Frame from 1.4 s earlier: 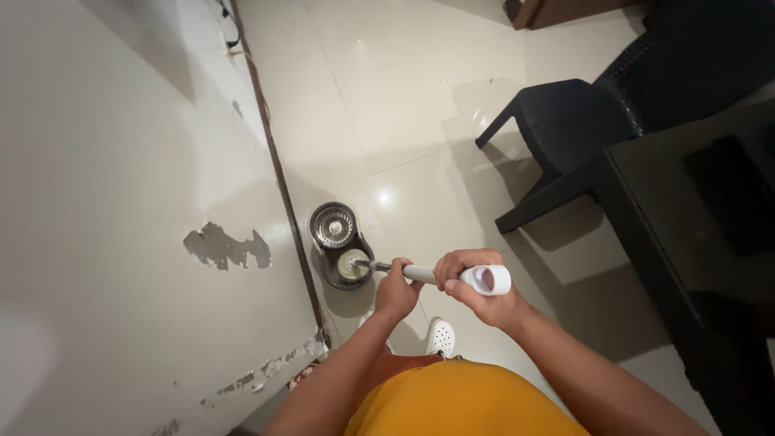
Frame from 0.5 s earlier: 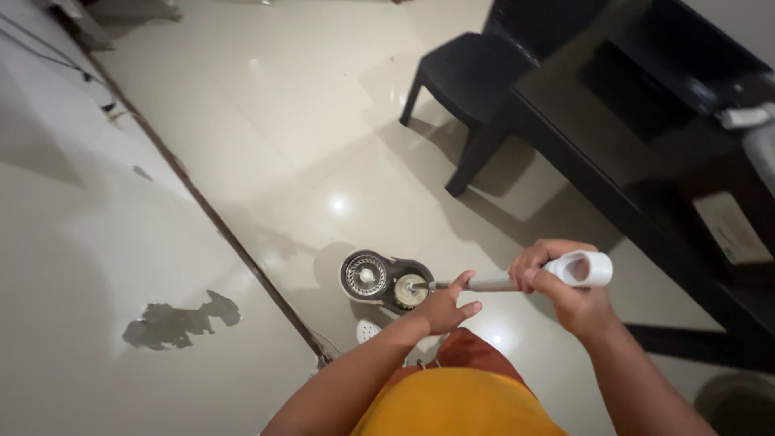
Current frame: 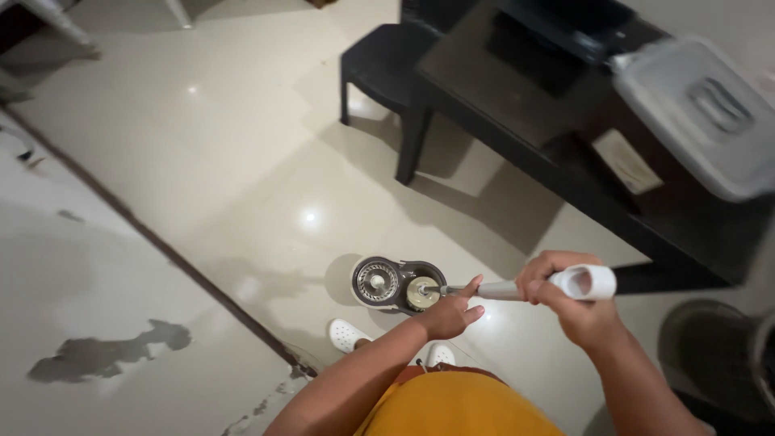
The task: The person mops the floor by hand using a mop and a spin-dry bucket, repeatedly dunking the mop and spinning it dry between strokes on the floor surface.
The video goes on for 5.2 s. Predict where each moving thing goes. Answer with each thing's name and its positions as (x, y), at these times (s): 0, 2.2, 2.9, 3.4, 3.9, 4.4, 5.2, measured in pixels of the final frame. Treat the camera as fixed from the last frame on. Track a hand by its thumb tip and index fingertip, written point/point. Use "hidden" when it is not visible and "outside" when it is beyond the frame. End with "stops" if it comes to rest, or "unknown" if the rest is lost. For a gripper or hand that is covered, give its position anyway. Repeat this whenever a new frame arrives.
spin mop with white handle and round green head: (484, 291) (518, 327) (390, 315) (359, 295) (345, 271) (327, 241) (313, 241)
dark spin-dry mop bucket with steel basket: (398, 286) (561, 336) (561, 336) (561, 336) (561, 336) hidden hidden
left hand: (482, 309)/(478, 273) (519, 345)/(500, 290) (451, 332)/(437, 312) (433, 331)/(412, 300) (424, 314)/(410, 279) (403, 282)/(386, 246) (382, 267)/(368, 246)
right hand: (536, 290)/(537, 298) (677, 329)/(665, 319) (470, 338)/(464, 326) (429, 328)/(422, 312) (434, 297)/(425, 288) (390, 256)/(393, 251) (380, 262)/(379, 252)

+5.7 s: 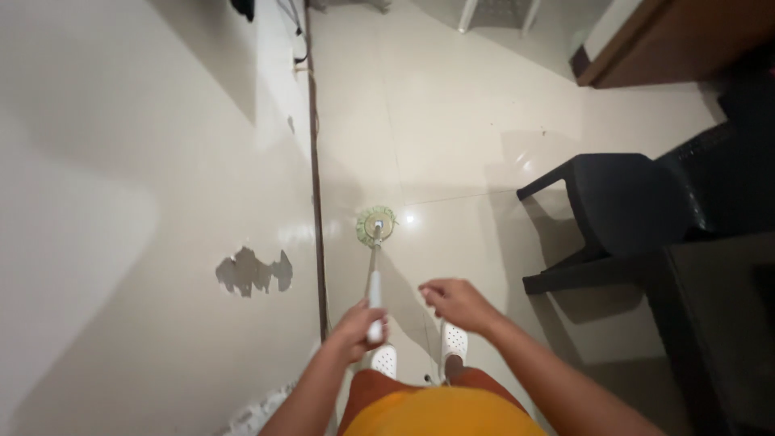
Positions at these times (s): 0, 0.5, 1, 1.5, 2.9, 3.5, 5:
spin mop with white handle and round green head: (374, 271) (351, 297) (369, 274) (368, 295) (375, 283) (353, 349) (435, 366)
left hand: (382, 311)/(381, 299) (327, 403)/(316, 385) (354, 341)/(349, 320) (341, 377)/(340, 353) (353, 341)/(350, 321) outside/(311, 408) (451, 415)/(455, 384)
right hand: (423, 292)/(420, 288) (453, 238)/(443, 232) (508, 278)/(497, 270) (537, 290)/(525, 280) (519, 313)/(506, 302) (531, 323)/(517, 312) (440, 394)/(436, 381)

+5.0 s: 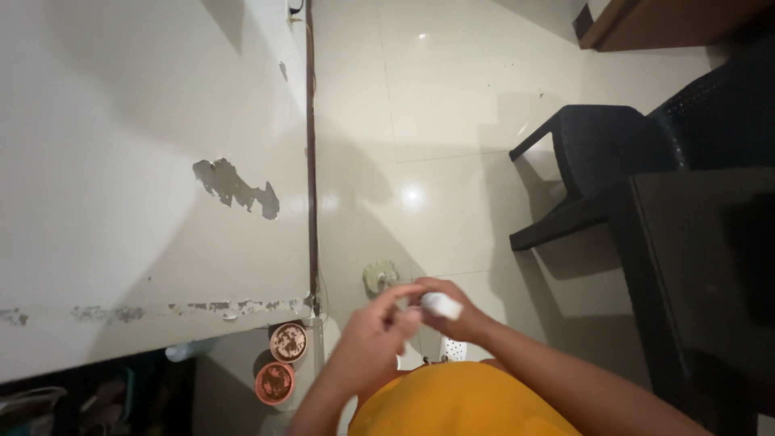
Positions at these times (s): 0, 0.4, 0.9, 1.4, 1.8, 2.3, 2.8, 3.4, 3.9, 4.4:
spin mop with white handle and round green head: (409, 292) (426, 255) (441, 196) (409, 238) (424, 236) (496, 122) (497, 125) (490, 123) (511, 62) (440, 142)
left hand: (412, 315)/(420, 294) (350, 293)/(357, 281) (316, 279)/(325, 271) (310, 271)/(318, 264) (309, 259)/(316, 254) (340, 222)/(343, 220) (368, 194)/(371, 194) (345, 219)/(348, 217) (332, 240)/(334, 238) (363, 227)/(362, 221)
right hand: (412, 317)/(410, 305) (443, 248)/(443, 239) (455, 208)/(458, 200) (449, 248)/(450, 240) (460, 226)/(462, 220) (515, 137)/(518, 129) (523, 138)/(525, 130) (522, 114)/(524, 106) (518, 86)/(520, 77) (454, 170)/(454, 163)

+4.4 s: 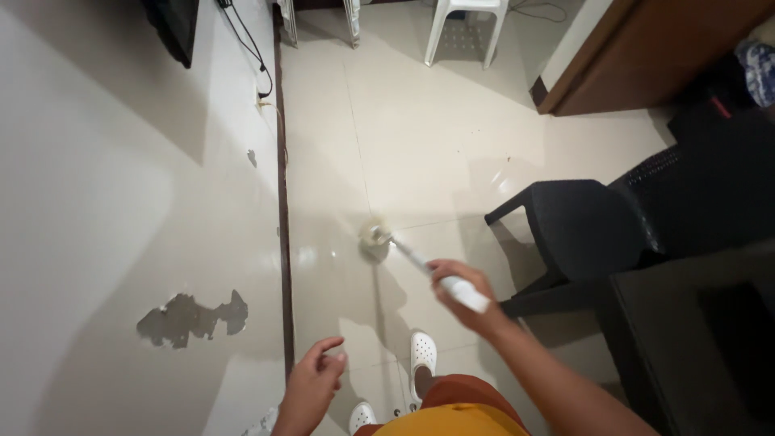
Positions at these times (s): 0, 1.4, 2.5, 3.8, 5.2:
spin mop with white handle and round green head: (417, 260) (301, 432) outside (348, 381) (359, 378)
left hand: (342, 357)/(342, 343) outside outside outside outside/(353, 428)
right hand: (434, 289)/(433, 283) (382, 369)/(378, 348) (440, 393)/(435, 371) (462, 428)/(457, 401) outside/(459, 420)

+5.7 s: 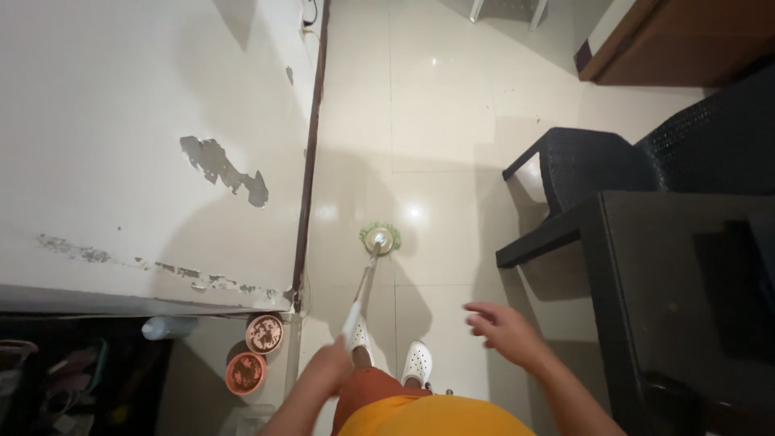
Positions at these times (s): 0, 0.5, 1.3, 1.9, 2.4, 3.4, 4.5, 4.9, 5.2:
spin mop with white handle and round green head: (360, 294) (409, 281) (402, 235) (394, 292) (364, 261) (354, 278) (339, 326) (399, 389) (379, 340)
left hand: (343, 354)/(342, 345) (412, 309)/(418, 314) (270, 215)/(264, 194) (254, 211)/(246, 188) (249, 213)/(242, 192) (255, 231)/(252, 211) (215, 247)/(215, 230) (235, 283)/(236, 265) (268, 293)/(270, 274)
right hand: (471, 319)/(466, 307) (433, 334)/(434, 320) (429, 290)/(438, 273) (436, 357)/(447, 340) (403, 322)/(405, 303) (397, 353)/(393, 329) (396, 396)/(389, 372) outside (417, 425)/(422, 395)

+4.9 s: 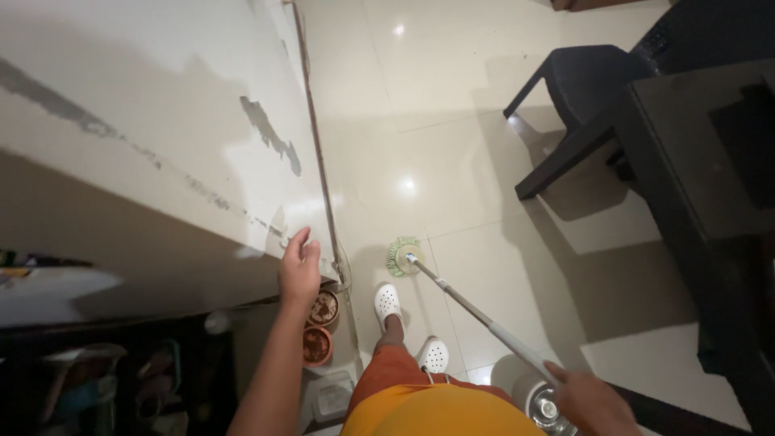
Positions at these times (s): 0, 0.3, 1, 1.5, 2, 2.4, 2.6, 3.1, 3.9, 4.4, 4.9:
spin mop with white handle and round green head: (477, 315) (448, 277) (479, 305) (444, 212) (464, 272) (428, 157) (433, 172) (478, 271) (496, 239) (493, 193) (535, 264)
left hand: (315, 242)/(307, 228) (346, 246)/(340, 232) (354, 246)/(350, 235) (351, 225)/(349, 214) (350, 191)/(349, 184) (345, 179)/(344, 172) (344, 182)/(343, 176) (366, 186)/(366, 179) (409, 171)/(410, 165) (437, 164)/(435, 159) (451, 171)/(448, 169)
right hand: (556, 387)/(544, 359) (505, 339)/(500, 315) (549, 389)/(542, 368) (489, 265)/(485, 247) (525, 351)/(521, 329) (458, 200)/(457, 196) (471, 222)/(470, 209) (530, 350)/(527, 327) (545, 301)/(546, 288) (522, 248)/(520, 235) (587, 344)/(588, 335)

